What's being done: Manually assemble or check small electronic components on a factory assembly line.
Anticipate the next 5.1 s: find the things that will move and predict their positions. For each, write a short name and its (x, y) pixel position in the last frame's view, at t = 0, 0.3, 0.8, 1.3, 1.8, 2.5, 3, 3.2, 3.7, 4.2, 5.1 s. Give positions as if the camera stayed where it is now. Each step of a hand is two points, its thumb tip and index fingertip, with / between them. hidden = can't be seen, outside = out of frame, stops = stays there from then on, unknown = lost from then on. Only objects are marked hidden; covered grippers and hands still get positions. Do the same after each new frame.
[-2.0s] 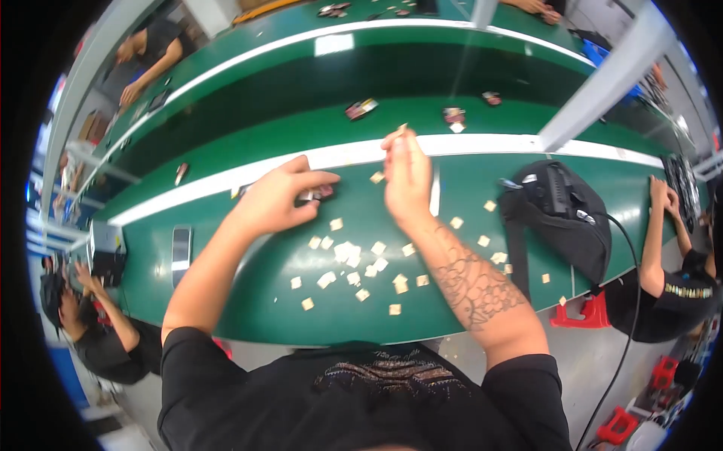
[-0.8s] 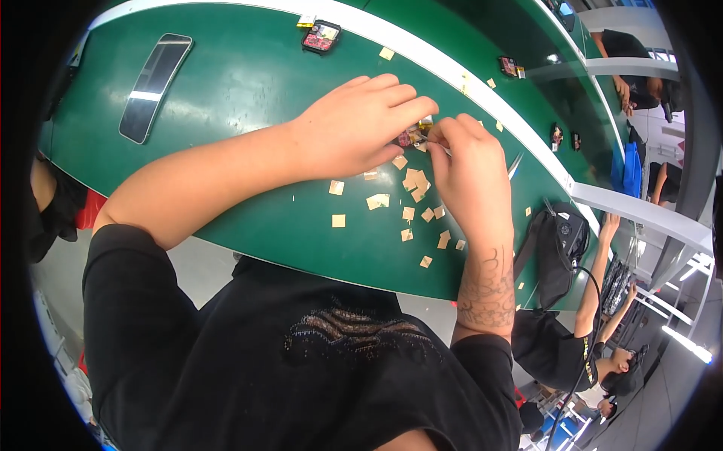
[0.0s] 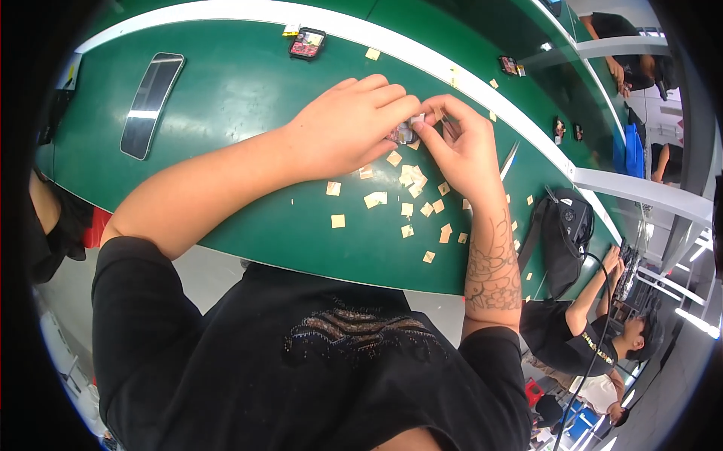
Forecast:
black watch case with red circuit board: (403, 132) (402, 135) (405, 134) (404, 135) (405, 134) (397, 138) (405, 134) (422, 119) (520, 55) hidden hidden
black watch case with red circuit board: (509, 65) (509, 65) (509, 65) (509, 65) (509, 65) (509, 65) (509, 65) (509, 65) (509, 65) (509, 65) (577, 115)
metal tweezers: (448, 127) (445, 133) (453, 138) (449, 139) (438, 142) (436, 141) (447, 135) hidden hidden hidden hidden
small tan backing paper square: (437, 114) (437, 116) (438, 120) (436, 117) (426, 125) (424, 124) (439, 119) (473, 109) hidden hidden (471, 77)
left hand: (383, 141)/(411, 112) (385, 147)/(407, 123) (379, 147)/(396, 134) (379, 150)/(396, 136) (381, 148)/(394, 135) (383, 149)/(399, 128) (383, 147)/(407, 130) (404, 134)/(426, 111) (509, 57)/(513, 48) (555, 100)/(563, 96) (554, 99)/(555, 93)
right hand: (417, 127)/(422, 113) (419, 129)/(417, 119) (420, 143)/(416, 124) (412, 144)/(411, 129) (413, 139)/(413, 125) (409, 140)/(408, 128) (417, 132)/(417, 119) (426, 124)/(429, 116) (484, 82)/(507, 87) (461, 85)/(451, 85) (469, 80)/(446, 81)

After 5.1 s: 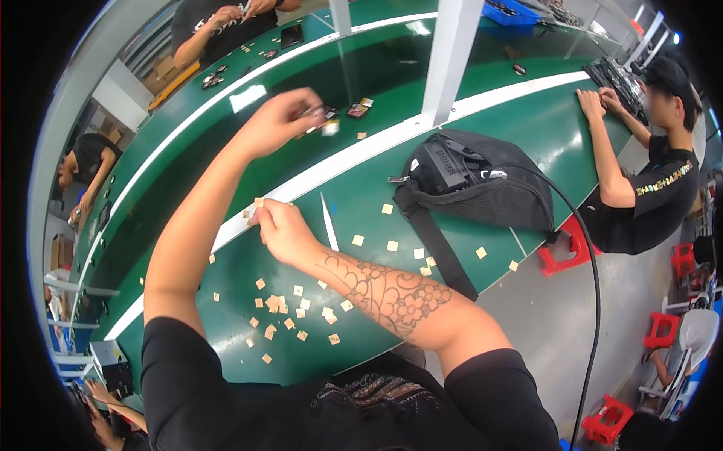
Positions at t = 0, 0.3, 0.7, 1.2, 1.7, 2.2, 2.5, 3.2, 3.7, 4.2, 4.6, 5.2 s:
black watch case with red circuit board: (320, 116) (234, 246) (260, 283) (272, 290) (267, 294) (267, 305) (270, 305) (270, 307) stops
metal tweezers: hidden hidden hidden hidden hidden (271, 297) (288, 301) (295, 294) (284, 302) (289, 301) (293, 300) (300, 298)
small tan backing paper square: hidden hidden hidden hidden hidden hidden hidden hidden hidden hidden (267, 301) (289, 293)
left hand: (315, 124)/(314, 118) (230, 247)/(231, 241) (249, 284)/(253, 272) (277, 304)/(268, 278) (280, 305)/(265, 278) (276, 322)/(250, 279) (280, 315)/(260, 274) (281, 320)/(264, 280) (275, 317)/(259, 279) (276, 318)/(252, 270) (281, 324)/(252, 271) (278, 323)/(253, 276)
right hand: (256, 208)/(255, 222) (266, 176)/(274, 190) (381, 100)/(389, 92) (322, 137)/(330, 122) (230, 241)/(228, 226) (279, 296)/(267, 291) (293, 301)/(290, 295) (291, 300)/(287, 295) (291, 303)/(286, 297) (270, 315)/(263, 296) (266, 314)/(261, 301) (289, 308)/(282, 305)

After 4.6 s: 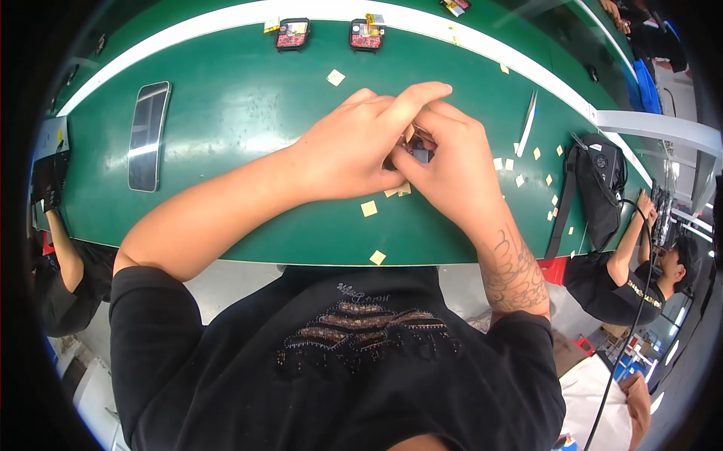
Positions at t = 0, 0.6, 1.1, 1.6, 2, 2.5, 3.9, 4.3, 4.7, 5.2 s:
black watch case with red circuit board: (418, 147) (405, 147) (408, 150) (411, 155) (409, 158) (405, 158) (597, 180) (643, 199) (556, 30) (575, 28)
metal tweezers: (454, 157) (471, 164) (470, 159) (454, 168) (453, 169) (455, 168) hidden hidden hidden hidden
small tan backing paper square: (409, 133) (457, 148) (456, 138) (439, 157) (439, 158) (442, 158) (522, 159) (551, 157) (566, 153) hidden
left hand: (398, 170)/(448, 92) (392, 166)/(435, 97) (390, 173)/(407, 155) (392, 172)/(406, 153) (395, 175)/(414, 143) (393, 175)/(421, 132) (470, 147)/(472, 134) (501, 129)/(504, 123) (472, 5)/outside (492, 12)/outside
right hand: (392, 147)/(397, 128) (435, 161)/(431, 152) (438, 157)/(434, 138) (431, 162)/(427, 143) (426, 163)/(423, 144) (423, 164)/(422, 145) (491, 145)/(498, 129) (524, 147)/(534, 127) (549, 156)/(551, 149) (531, 174)/(531, 178)

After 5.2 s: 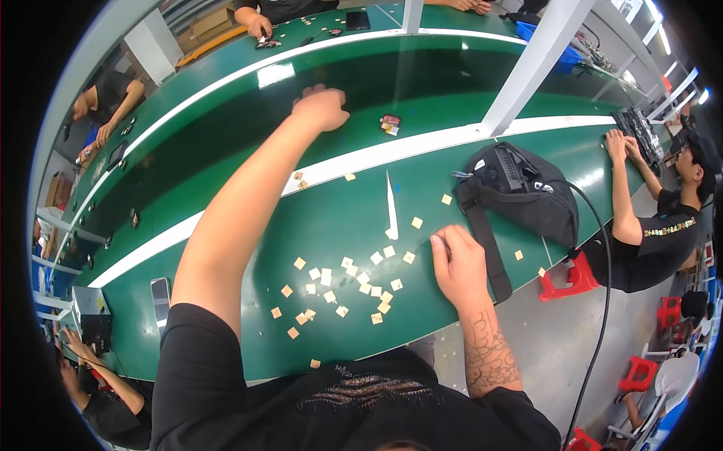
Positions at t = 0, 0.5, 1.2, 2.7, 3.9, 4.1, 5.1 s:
black watch case with red circuit board: (327, 113) (339, 89) stops
black watch case with red circuit board: (390, 124) (396, 127) (404, 119) (314, 244) (314, 244) (314, 244) (281, 265)
left hand: (346, 119)/(344, 103) (399, 134)/(410, 112) (398, 131)/(398, 116) unknown
right hand: (434, 238)/(437, 241) (426, 246)/(432, 247) (432, 237)/(434, 239) (444, 236)/(443, 238) (441, 234)/(442, 236) (433, 240)/(431, 241) (330, 235)/(329, 233)

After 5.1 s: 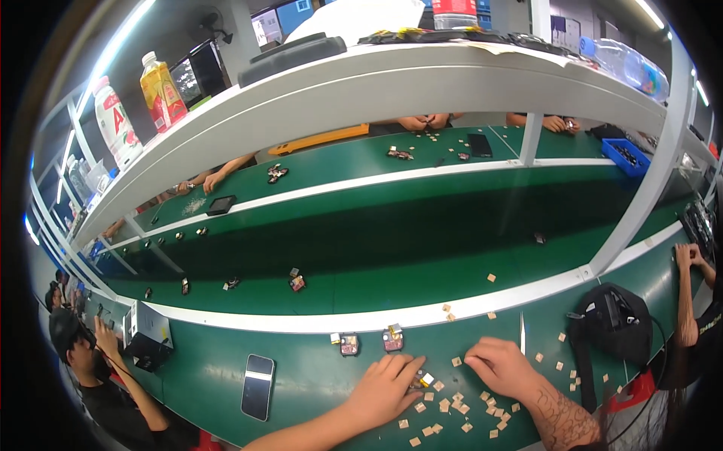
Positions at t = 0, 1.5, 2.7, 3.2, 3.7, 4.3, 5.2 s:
black watch case with red circuit board: (417, 381) (425, 379) (419, 379) (419, 379) (419, 379) (435, 378) (428, 380)
left hand: (417, 390)/(421, 360) (427, 394)/(428, 367) outside/(461, 445) outside outside (433, 398)/(433, 361) (428, 397)/(429, 369)
right hand: (467, 361)/(465, 359) (451, 384)/(448, 376) (445, 380)/(445, 372) (444, 384)/(443, 374) (441, 387)/(442, 379) (456, 384)/(454, 376) (445, 376)/(447, 363)

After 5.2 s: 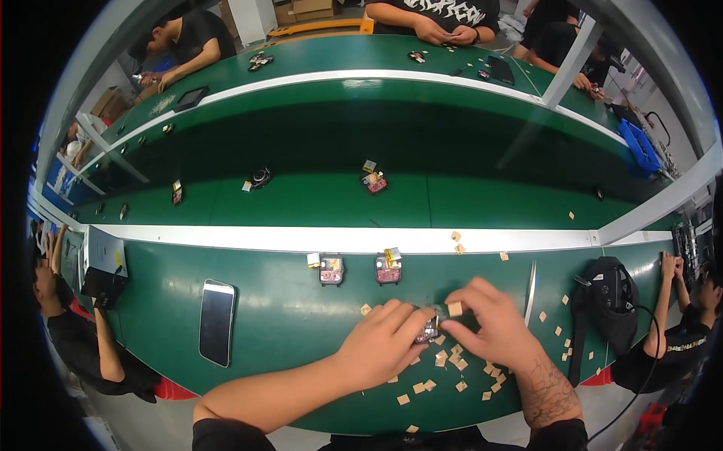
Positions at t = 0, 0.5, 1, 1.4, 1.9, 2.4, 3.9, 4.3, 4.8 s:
black watch case with red circuit board: (428, 328) (431, 333) (430, 332) (429, 331) (429, 333) (428, 334) (432, 289) (445, 170) (457, 181)
metal tweezers: (458, 325) (466, 324) (466, 333) (446, 334) (457, 334) (447, 337) hidden hidden hidden
small tan backing paper square: (455, 309) (451, 322) (455, 339) (448, 336) (441, 332) (433, 339) (470, 277) (469, 278) (472, 269)
left hand: (423, 347)/(431, 314) (422, 354)/(430, 335) (419, 353)/(428, 335) (418, 351)/(425, 335) (421, 347)/(423, 331) (422, 349)/(426, 328) (427, 290)/(428, 279) (482, 194)/(481, 185) (464, 192)/(452, 157)
right hand: (448, 325)/(452, 309) (449, 329)/(445, 319) (457, 338)/(444, 326) (440, 344)/(434, 326) (440, 337)/(436, 321) (438, 339)/(434, 328) (449, 300)/(457, 286) (473, 284)/(474, 281) (453, 290)/(455, 291)

